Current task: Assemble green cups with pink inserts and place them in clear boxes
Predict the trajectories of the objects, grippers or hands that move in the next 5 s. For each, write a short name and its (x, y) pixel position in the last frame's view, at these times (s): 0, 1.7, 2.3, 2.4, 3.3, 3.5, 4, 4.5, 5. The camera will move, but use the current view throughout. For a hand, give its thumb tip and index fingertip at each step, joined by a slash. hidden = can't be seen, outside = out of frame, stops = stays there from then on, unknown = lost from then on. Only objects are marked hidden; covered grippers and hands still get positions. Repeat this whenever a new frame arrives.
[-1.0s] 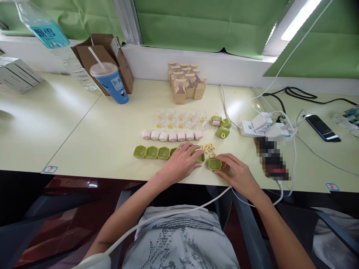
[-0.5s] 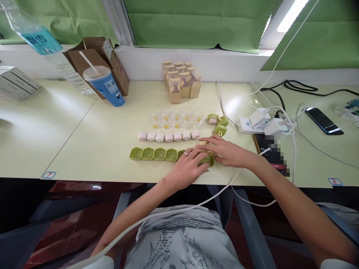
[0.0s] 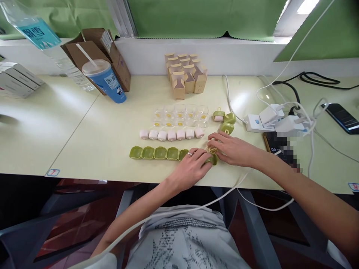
green cup: (136, 152) (138, 155) (136, 167) (136, 167) (146, 166) (147, 165) (144, 166) (151, 168) (144, 165)
green cup: (148, 153) (150, 153) (136, 153) (136, 154) (149, 152) stops
green cup: (160, 153) (160, 153) (151, 149) (161, 148) stops
green cup: (173, 154) (173, 154) (161, 152) (173, 152) stops
green cup: (183, 155) (183, 155) (183, 155) (172, 153) (180, 164) (180, 164) (180, 164) (185, 166) (176, 167)
green cup: hidden (201, 157) (186, 156) (186, 156) hidden hidden (193, 160) (197, 158) (189, 158)
green cup: (213, 159) (213, 162) (164, 163) (156, 164) (163, 162) (163, 162) (167, 164) (164, 168) (162, 163)
pile of small yellow handles: (212, 149) (233, 155) stops
left hand: (207, 163)/(208, 165) (150, 158)/(150, 146) (140, 185)/(129, 143) (149, 187)/(133, 143) (160, 170)/(162, 163) (161, 168)/(165, 170) (162, 170)/(157, 165) (170, 171)/(170, 175) (158, 171)/(164, 167)
right hand: (216, 150)/(208, 148) (202, 164)/(201, 150) (144, 173)/(139, 159) (156, 172)/(152, 158) (185, 168)/(196, 154) (179, 172)/(187, 152) (181, 167)/(181, 165) (183, 171)/(184, 166) (172, 175)/(172, 160)

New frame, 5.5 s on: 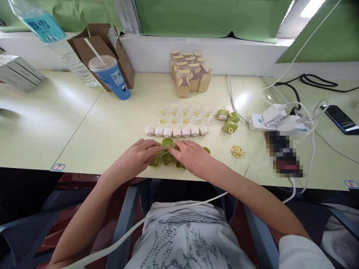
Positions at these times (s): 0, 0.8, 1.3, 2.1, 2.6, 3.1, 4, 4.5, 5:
green cup: (206, 151) (206, 151) (204, 151) (193, 147) stops
green cup: (230, 127) (230, 127) (230, 127) (230, 127) (230, 127) (228, 130) (200, 149) (197, 143) (190, 146)
pink insert: hidden hidden hidden hidden hidden hidden (198, 152) (196, 143) (204, 153)
left hand: (153, 153)/(165, 151) (166, 152)/(171, 150) (155, 157)/(160, 149) (156, 153)/(163, 151) (156, 151)/(162, 151) (153, 147)/(155, 145) (199, 153)/(204, 145) (203, 150)/(198, 136) (205, 161)/(205, 145)
right hand: (183, 152)/(170, 149) (184, 152)/(175, 155) (197, 152)/(196, 147) (194, 150)/(187, 151) (200, 148)/(191, 152) (225, 133)/(227, 125) (202, 153)/(200, 146) (202, 144)/(202, 137) (200, 145)/(194, 140)

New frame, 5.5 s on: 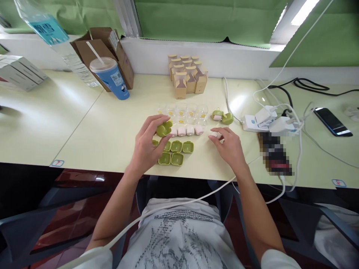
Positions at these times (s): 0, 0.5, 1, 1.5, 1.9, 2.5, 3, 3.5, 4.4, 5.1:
green cup: (164, 129) (171, 131) (193, 151) (194, 154) (197, 158) (195, 160) (194, 165) (190, 162) stops
green cup: (227, 119) (227, 119) (227, 119) (227, 119) (227, 119) (227, 119) (227, 119) (227, 119) (228, 120) (197, 144)
pink insert: (203, 138) (208, 130) stops
left hand: (170, 133)/(171, 120) (177, 141)/(173, 122) (197, 158)/(203, 142) (200, 168)/(200, 144) (203, 175)/(202, 151) (192, 164)/(201, 156) (196, 168)/(198, 146) (179, 141)/(182, 137) (175, 139)/(180, 139) (201, 152)/(197, 135)
right hand: (211, 136)/(210, 131) (209, 135)/(207, 125) (196, 155)/(190, 157) (196, 152)/(194, 154) (199, 158)/(201, 162) (232, 140)/(228, 140) (199, 162)/(201, 166) (191, 154)/(190, 152) (227, 124)/(231, 116) (198, 151)/(194, 140)

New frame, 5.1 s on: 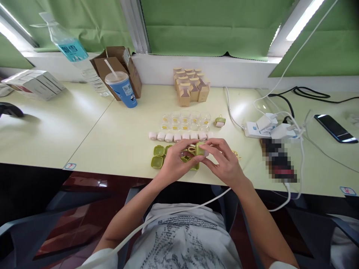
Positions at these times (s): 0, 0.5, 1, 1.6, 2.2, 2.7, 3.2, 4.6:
green cup: (201, 149) (199, 146) (198, 144) (192, 143) (186, 141) (174, 135) (194, 146) (197, 149)
pink insert: hidden (199, 152) (199, 149) (196, 152) (218, 140) (202, 144) stops
small yellow handle: (191, 149) hidden hidden hidden hidden hidden hidden (235, 148)
left hand: (204, 156)/(201, 140) (196, 154)/(196, 143) (193, 151)/(196, 140) (190, 150)/(199, 142) (183, 138)/(185, 133) (174, 131)/(175, 127) (193, 150)/(195, 138) (196, 157)/(199, 143)
right hand: (201, 155)/(198, 144) (197, 157)/(194, 137) (198, 153)/(199, 136) (194, 157)/(196, 141) (213, 143)/(219, 130) (203, 146)/(199, 143) (203, 151)/(198, 149) (237, 145)/(235, 147)

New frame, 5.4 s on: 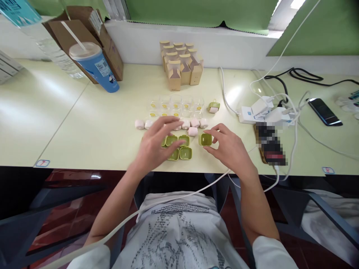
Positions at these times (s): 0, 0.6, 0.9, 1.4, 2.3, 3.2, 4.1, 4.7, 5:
green cup: (206, 139) (196, 142) stops
green cup: (213, 107) (212, 107) (222, 99) (192, 134) hidden (181, 132) (186, 148) (188, 150) (190, 149)
pink insert: (214, 110) (213, 110) (223, 103) (199, 135) (190, 139) (199, 137) (214, 122) stops
left hand: (186, 142)/(187, 126) (170, 129)/(175, 123) (170, 130)/(176, 127) (186, 140)/(197, 122) (177, 140)/(188, 136) (184, 141)/(183, 121) (195, 157)/(197, 137) stops
right hand: (204, 145)/(200, 134) (213, 110)/(215, 101) (219, 108)/(213, 97) (195, 139)/(189, 123) (190, 144)/(182, 132) (198, 146)/(196, 129) (194, 146)/(187, 147) (193, 146)/(187, 149) (195, 145)/(190, 148)

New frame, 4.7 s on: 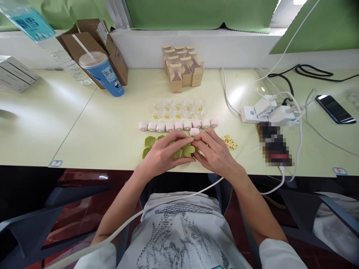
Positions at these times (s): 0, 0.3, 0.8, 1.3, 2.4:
green cup: (188, 150) (189, 150) (187, 151) (186, 144) (200, 159)
left hand: (195, 159)/(196, 141) (194, 157)/(198, 140) (192, 162)/(192, 142) (186, 149)/(190, 132) (113, 101)/(83, 86)
right hand: (194, 146)/(188, 149) (196, 145)/(191, 148) (190, 145)/(188, 150) (234, 125)/(231, 125) (205, 153)/(203, 153)

